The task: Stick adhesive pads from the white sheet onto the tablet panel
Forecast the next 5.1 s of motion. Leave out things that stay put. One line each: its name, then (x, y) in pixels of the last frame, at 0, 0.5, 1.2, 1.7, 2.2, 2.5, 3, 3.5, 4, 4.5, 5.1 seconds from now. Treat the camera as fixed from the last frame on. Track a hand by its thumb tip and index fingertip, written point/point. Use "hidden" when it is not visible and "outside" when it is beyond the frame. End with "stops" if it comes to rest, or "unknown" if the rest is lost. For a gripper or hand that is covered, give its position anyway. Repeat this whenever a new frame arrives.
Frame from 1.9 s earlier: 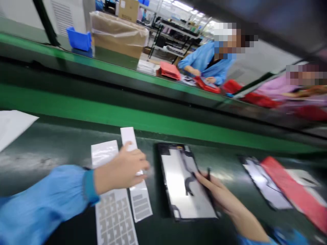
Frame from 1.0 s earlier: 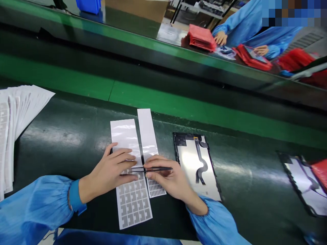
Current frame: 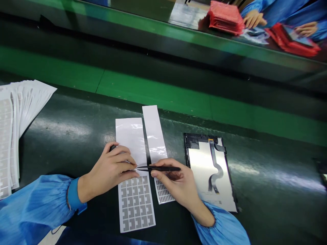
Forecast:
black tweezers: (158, 168) (156, 168) (155, 168) (217, 154) (219, 150) (217, 150) (216, 150) (216, 149) (215, 150) (215, 149) (217, 146)
notched gray adhesive pad: hidden hidden (134, 171) (189, 159) (189, 151) (189, 153) (189, 153) (188, 153) (188, 152) (190, 151) (189, 148)
left hand: (139, 175)/(136, 169) (140, 175)/(136, 169) (139, 174)/(136, 167) (141, 175)/(141, 161) (188, 167)/(189, 162) (187, 167)/(189, 163) (188, 167)/(189, 162) (188, 168)/(189, 158) (190, 172)/(188, 155) (191, 181)/(194, 154) (192, 181)/(193, 153)
right hand: (151, 170)/(155, 166) (148, 170)/(152, 168) (148, 170)/(152, 168) (216, 155)/(221, 146) (218, 150)/(225, 143) (215, 149)/(222, 143) (213, 149)/(220, 142) (213, 148)/(220, 142) (214, 148)/(220, 142) (212, 148)/(219, 142) (220, 146)/(223, 140)

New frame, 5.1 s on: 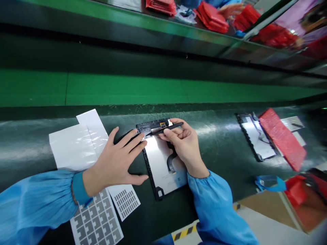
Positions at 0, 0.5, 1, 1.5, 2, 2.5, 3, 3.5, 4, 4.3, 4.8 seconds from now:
black tweezers: (165, 129) (169, 136) (146, 171) (144, 172) (168, 140) (165, 138) (164, 138) (163, 138) (162, 138) (163, 138) (221, 128)
small strip adhesive pad: hidden hidden hidden (126, 188) (149, 152) (146, 146) (145, 146) (145, 146) (144, 146) (144, 146) hidden
left hand: (148, 173)/(146, 143) (138, 173)/(133, 161) (130, 187)/(126, 179) (129, 186)/(125, 180) (137, 187)/(134, 184) (145, 168)/(147, 160) (144, 169)/(148, 159) (143, 163)/(145, 151) (144, 164)/(144, 147) (144, 164)/(144, 147) (146, 166)/(144, 144)
right hand: (165, 129)/(170, 122) (167, 138)/(169, 133) (140, 178)/(141, 171) (139, 180)/(139, 173) (162, 146)/(164, 141) (159, 141)/(162, 138) (158, 141)/(161, 138) (157, 141)/(160, 138) (157, 141)/(159, 138) (157, 141)/(160, 139) (206, 128)/(208, 130)

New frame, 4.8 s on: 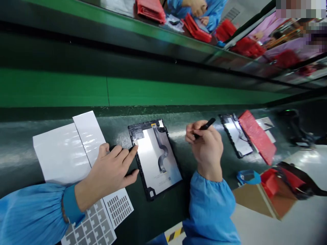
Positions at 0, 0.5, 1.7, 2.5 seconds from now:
black-framed tablet panel with ribbon cable: (155, 159) (155, 162) (160, 164) hidden
black tweezers: (204, 127) (178, 141) (183, 143) hidden
right hand: (192, 128)/(194, 130) (168, 138)/(169, 144) (173, 143)/(170, 141) unknown

